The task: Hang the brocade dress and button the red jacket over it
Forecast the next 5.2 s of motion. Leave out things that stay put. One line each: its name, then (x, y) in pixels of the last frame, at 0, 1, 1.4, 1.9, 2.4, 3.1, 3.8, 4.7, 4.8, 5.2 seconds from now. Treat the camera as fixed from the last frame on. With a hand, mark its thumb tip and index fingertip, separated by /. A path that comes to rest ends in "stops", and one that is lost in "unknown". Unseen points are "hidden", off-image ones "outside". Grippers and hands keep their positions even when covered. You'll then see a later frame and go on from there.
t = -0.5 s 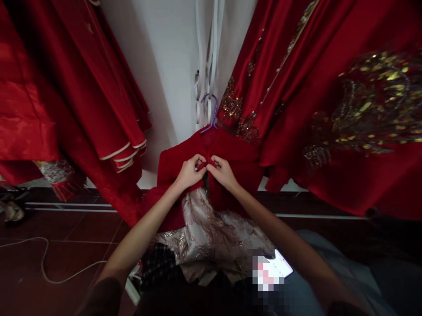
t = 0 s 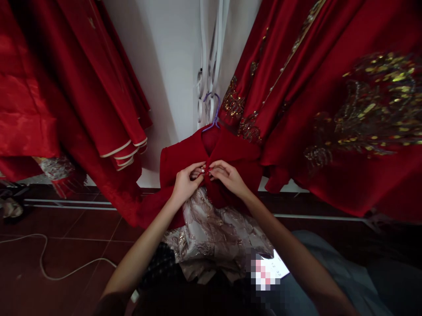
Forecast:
red jacket with flower buttons: (211, 162) (210, 164) (210, 164) (211, 166) (207, 183) (209, 183) stops
left hand: (205, 177)/(206, 165) (206, 178)/(208, 177) (204, 192)/(213, 174) (165, 204)/(174, 194) (213, 231)/(216, 217) (240, 247)/(234, 207) (200, 189)/(200, 183) (185, 184)/(183, 184) (185, 183)/(183, 183) (188, 185)/(186, 181)
right hand: (212, 174)/(211, 168) (210, 176)/(209, 169) (210, 183)/(214, 166) (236, 206)/(234, 189) (236, 202)/(238, 191) (207, 191)/(202, 180) (204, 194)/(209, 187) (197, 192)/(199, 185) (195, 190)/(195, 183) (191, 183)/(189, 181)

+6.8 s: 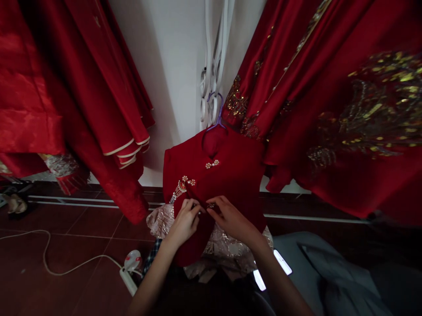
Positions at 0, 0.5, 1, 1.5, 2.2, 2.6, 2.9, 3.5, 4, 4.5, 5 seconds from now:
left hand: (196, 218)/(207, 214) (199, 209)/(202, 209) (199, 212)/(198, 207) (202, 210)/(200, 207) (201, 213)/(201, 208) (202, 214)/(201, 210) (203, 212)/(199, 211) (200, 214)/(200, 207) (201, 211)/(201, 211) (197, 184)/(194, 184) (189, 180)/(192, 178)
right hand: (211, 210)/(206, 203) (214, 212)/(212, 206) (203, 212)/(202, 208) (205, 207)/(202, 205) (203, 209)/(201, 205) (205, 207)/(202, 204) (207, 209)/(202, 205) (214, 203)/(211, 199) (206, 212)/(205, 210) (214, 211)/(212, 209) (212, 215)/(213, 214)

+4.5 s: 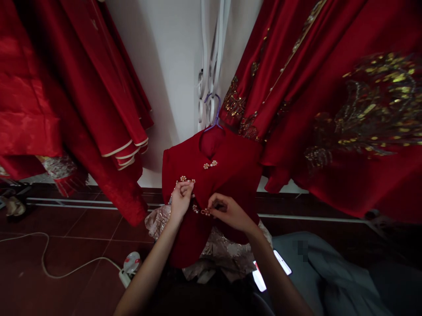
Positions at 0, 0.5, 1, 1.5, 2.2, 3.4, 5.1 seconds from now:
red jacket with flower buttons: (211, 187) (210, 187) (209, 187) (211, 187) (211, 186) (211, 187) (176, 195)
left hand: (194, 185)/(191, 185) (187, 181)/(190, 179) (190, 185)/(190, 181) (203, 175)/(206, 168) (213, 168)/(214, 167) (214, 168)/(216, 164) (166, 153)/(167, 151)
right hand: (211, 212)/(209, 210) (210, 216)/(210, 215) (209, 219)/(209, 217) (213, 224)/(213, 221) (210, 212)/(210, 209) (225, 183)/(225, 181) (238, 154)/(254, 151)

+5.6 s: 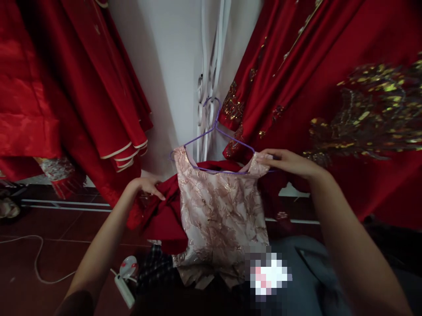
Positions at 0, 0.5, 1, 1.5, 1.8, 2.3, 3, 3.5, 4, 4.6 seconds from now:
pink brocade dress: (221, 218) (220, 219) (219, 221) (223, 224) (223, 224) (224, 224) stops
left hand: (166, 194)/(167, 185) (182, 152)/(181, 154) (165, 168)/(164, 173) (213, 175)/(213, 178) (213, 184)/(213, 185) (211, 188)/(211, 188) (219, 185)/(219, 188) (162, 165)/(163, 165) (166, 158)/(167, 160) (163, 162)/(165, 164)
right hand: (258, 161)/(254, 161) (257, 153)/(255, 152) (272, 166)/(273, 163) (249, 192)/(245, 188) (273, 177)/(271, 174) (289, 176)/(289, 173) (254, 149)/(250, 145) (257, 144)/(257, 143) stops

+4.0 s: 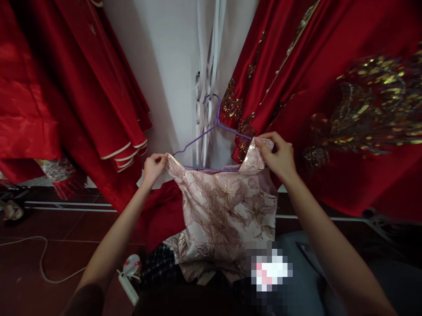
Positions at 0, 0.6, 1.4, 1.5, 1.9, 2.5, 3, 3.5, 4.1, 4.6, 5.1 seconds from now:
red jacket with flower buttons: (164, 215) (164, 215) (164, 215) (164, 215) (164, 213) (161, 195) (169, 189) (178, 189) (175, 186) (181, 176) (201, 154)
left hand: (166, 157)/(167, 159) (164, 162)/(165, 163) (167, 156)/(169, 156) (174, 152)/(176, 152) (170, 179)/(168, 177) (169, 131)/(167, 137) (191, 142)/(184, 143) (204, 136)/(199, 142) (198, 134)/(203, 139) (199, 137)/(197, 144) (197, 139)/(192, 147)
right hand: (257, 141)/(257, 141) (258, 141)/(259, 142) (256, 144)/(257, 144) (256, 145)/(256, 145) (256, 144)/(258, 144) (256, 144)/(258, 144) (253, 145)/(255, 145) (243, 143)/(249, 149) (212, 150)/(209, 154) (212, 153)/(213, 145) (276, 136)/(279, 135)

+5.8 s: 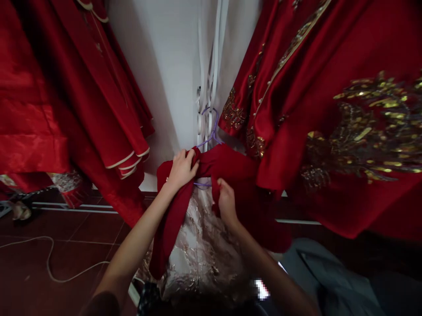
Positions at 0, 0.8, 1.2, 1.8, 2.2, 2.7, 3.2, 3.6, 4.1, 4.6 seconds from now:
red jacket with flower buttons: (224, 173) (222, 167) (221, 166) (216, 167) (214, 167) (212, 167) (208, 168) (204, 180) stops
left hand: (199, 162)/(196, 159) (198, 166)/(195, 162) (198, 166)/(196, 163) (198, 167)/(195, 163) (197, 168)/(194, 162) (193, 166)/(192, 162) (179, 161)/(176, 159) (202, 179)/(202, 174) (197, 179)/(198, 179) (199, 182)/(203, 180)
right hand: (226, 180)/(223, 186) (239, 183)/(233, 180) (237, 180)/(233, 176) (238, 182)/(242, 181) (234, 176)/(242, 182) (233, 176)/(241, 181) (216, 178)/(221, 177) (204, 176)/(206, 172) (203, 181)/(204, 177) (206, 181)/(206, 177)

